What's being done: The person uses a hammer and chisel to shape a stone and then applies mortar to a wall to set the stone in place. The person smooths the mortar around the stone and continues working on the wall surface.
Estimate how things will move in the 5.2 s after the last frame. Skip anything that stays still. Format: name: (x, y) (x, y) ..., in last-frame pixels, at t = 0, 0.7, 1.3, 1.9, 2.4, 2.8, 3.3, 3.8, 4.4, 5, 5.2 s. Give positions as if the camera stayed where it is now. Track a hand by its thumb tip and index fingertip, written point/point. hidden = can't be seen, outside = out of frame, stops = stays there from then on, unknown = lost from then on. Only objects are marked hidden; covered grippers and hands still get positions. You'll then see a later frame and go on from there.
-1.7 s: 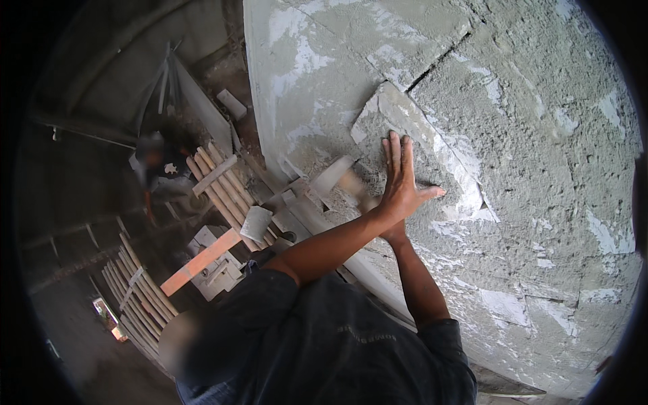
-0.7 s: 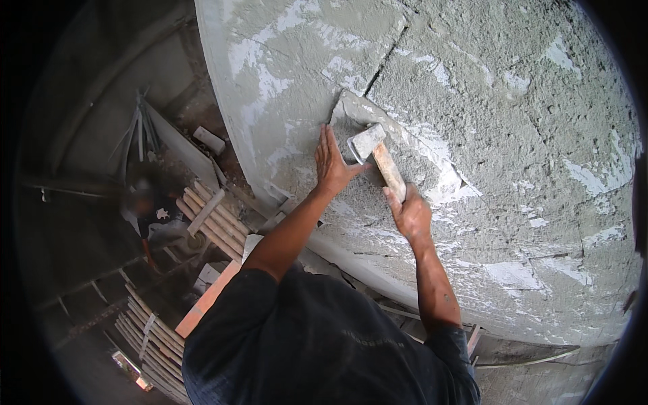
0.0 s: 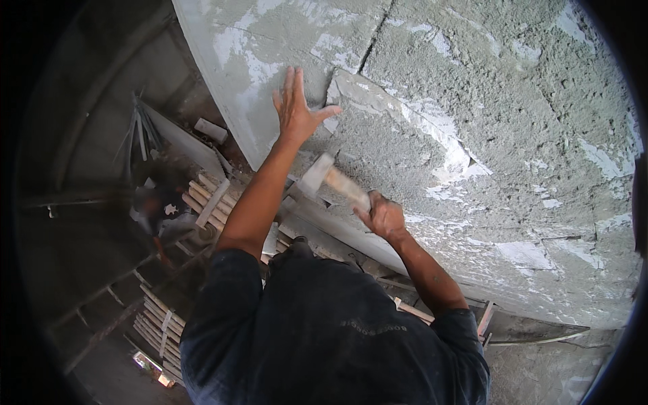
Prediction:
wooden-handled hatchet hammer: (334, 180) (378, 187) (407, 177) (334, 213) (357, 162) (356, 163) (387, 136) (352, 185) (372, 174) (377, 173) (362, 188)
left hand: (340, 110)/(299, 69) (357, 133)/(313, 88) (369, 136)/(320, 94) (337, 111)/(292, 76) (340, 109)/(291, 69) unknown
right hand: (356, 207)/(375, 200) (387, 213)/(402, 208) (410, 211)/(423, 211) (360, 235)/(378, 225) (361, 192)/(380, 190) (365, 191)/(383, 191) (380, 181)/(394, 180) (370, 217)/(388, 207) (382, 206)/(394, 201) (388, 204)/(400, 198) (380, 213)/(392, 202)

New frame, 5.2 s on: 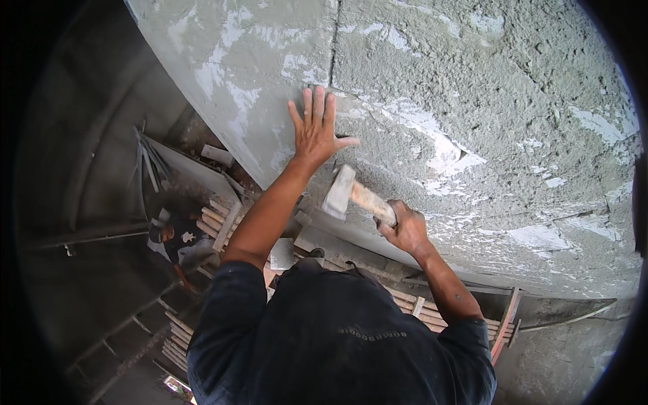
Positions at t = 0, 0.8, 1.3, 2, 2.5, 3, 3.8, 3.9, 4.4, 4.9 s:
wooden-handled hatchet hammer: (358, 195) (386, 157) (360, 187) (352, 209) (370, 183) (381, 196) (383, 177) (375, 179) (384, 176) (350, 172)
right hand: (380, 218)/(391, 205) (394, 192)/(405, 185) (379, 213)/(391, 206) (382, 213)/(394, 203) (388, 211)/(400, 203) (391, 220)/(404, 213) (393, 205)/(405, 198) (391, 206)/(404, 199) (394, 203)/(406, 195) (372, 198)/(385, 190)

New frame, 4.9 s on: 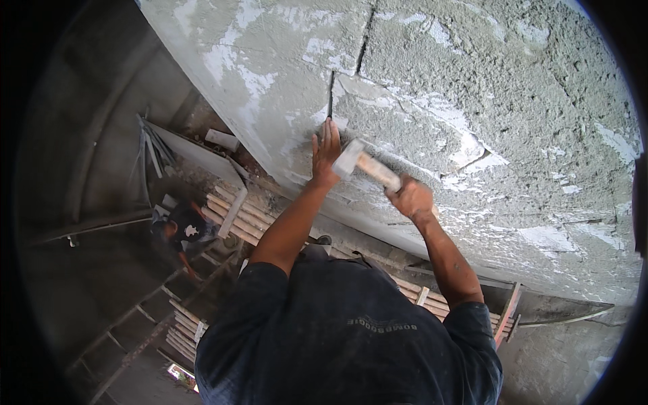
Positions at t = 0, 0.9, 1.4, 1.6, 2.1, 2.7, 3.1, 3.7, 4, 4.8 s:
wooden-handled hatchet hammer: (367, 164) (377, 159) (378, 177) (375, 204) (368, 200) (374, 161) (375, 168) (400, 261) (401, 257) (401, 245)
left hand: (346, 151)/(331, 124) (346, 153)/(333, 123) (358, 152)/(333, 120) (362, 146)/(327, 118) (353, 142)/(327, 119) (347, 141)/(329, 119) (342, 145)/(329, 119) (288, 266)/(278, 259) (261, 282)/(257, 283) (272, 71)/(260, 63)
right hand: (388, 192)/(401, 184) (394, 188)/(408, 180) (397, 203)/(409, 192) (401, 222)/(413, 211) (400, 208)/(411, 197) (392, 190)/(403, 181) (391, 194)/(402, 186) (400, 277)/(411, 276) (405, 289)/(413, 289) (399, 259)/(405, 257)

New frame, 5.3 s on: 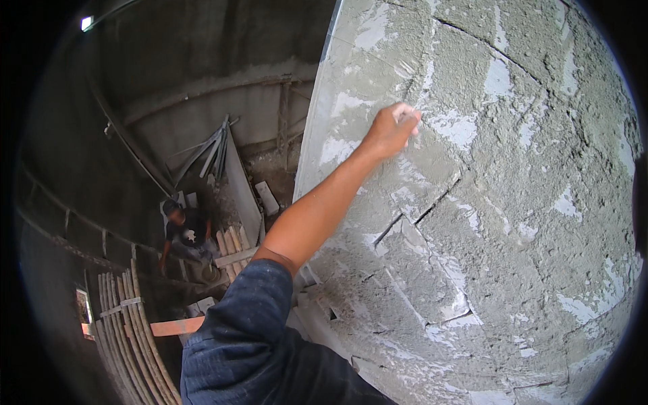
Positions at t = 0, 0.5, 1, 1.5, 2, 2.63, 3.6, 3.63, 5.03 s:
wooden-handled hatchet hammer: (354, 364) (350, 371) (349, 376) (354, 368) (356, 347) (399, 327) (349, 327) (355, 333) outside
thin pale string: (408, 89) (327, 153) (282, 193) (291, 98) hidden hidden hidden hidden hidden
left hand: (420, 119)/(418, 121) (398, 99)/(400, 105) (288, 154)/(289, 157) (268, 116)/(263, 120) (295, 297)/(288, 301) (286, 348)/(282, 344) (362, 364)/(365, 349) (367, 368)/(370, 351) (407, 399)/(419, 394)
right hand: (347, 366)/(354, 369) (343, 380)/(350, 384) (342, 386)/(350, 392) (344, 361)/(353, 369) (348, 364)/(358, 370) (381, 349)/(386, 344) (343, 375)/(344, 362) (346, 376)/(346, 364) outside

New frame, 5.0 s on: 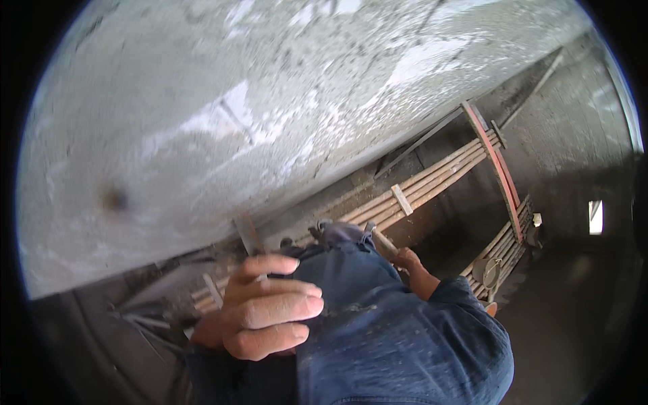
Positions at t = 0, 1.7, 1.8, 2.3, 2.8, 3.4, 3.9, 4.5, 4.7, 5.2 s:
wooden-handled hatchet hammer: (382, 242) (375, 251) (375, 258) (392, 250) (407, 252) (381, 287) (396, 278) (440, 254) (437, 267) (438, 272)
left hand: (306, 340)/(297, 336) (147, 120)/(78, 149) (145, 121)/(75, 151) (154, 110)/(90, 123) (324, 35)/outside (314, 29)/outside (359, 22)/outside (480, 33)/(485, 10) (479, 34)/(482, 10) (487, 34)/(487, 10)
right hand: (391, 263)/(397, 262) (371, 272)/(377, 273) (368, 278)/(374, 279) (386, 267)/(391, 269) (396, 270)/(398, 277) (366, 300)/(367, 308) (383, 289)/(384, 297) (429, 263)/(426, 273) (424, 276)/(423, 283) (429, 278)/(425, 282)

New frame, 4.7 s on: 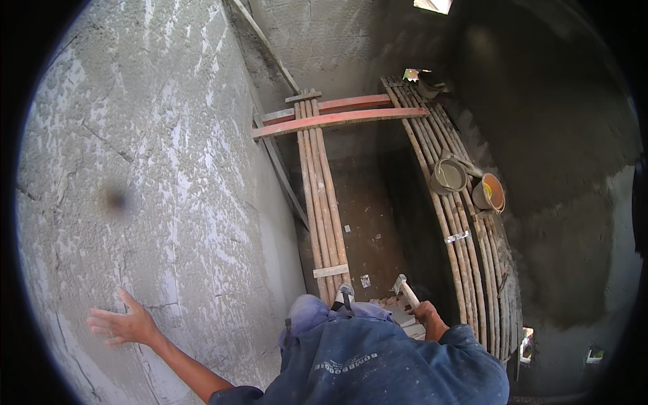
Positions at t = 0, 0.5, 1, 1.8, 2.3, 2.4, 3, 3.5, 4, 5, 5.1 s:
wooden-handled hatchet hammer: (407, 292) (411, 302) (401, 250) (380, 183) (367, 151) (362, 139) (367, 136) (377, 152) (350, 118) (354, 127) (351, 119)
left hand: (119, 290)/(90, 311) (114, 283)/(87, 306) (118, 227)/(85, 246) (106, 241)/(85, 263) (145, 105)/(123, 105) (143, 105)/(122, 108) (181, 65)/(166, 59) (209, 64)/(199, 53) (206, 66)/(195, 56) (241, 52)/(229, 46) (256, 42)/(246, 36)
right hand: (407, 315)/(415, 316) (410, 321)/(413, 322) (400, 269)/(409, 274) (383, 200)/(392, 201) (370, 165)/(375, 167) (366, 150)/(369, 153) (370, 144)/(372, 148) (378, 158)/(379, 163) (354, 124)/(352, 126) (345, 129)/(347, 135) (342, 121)/(343, 127)

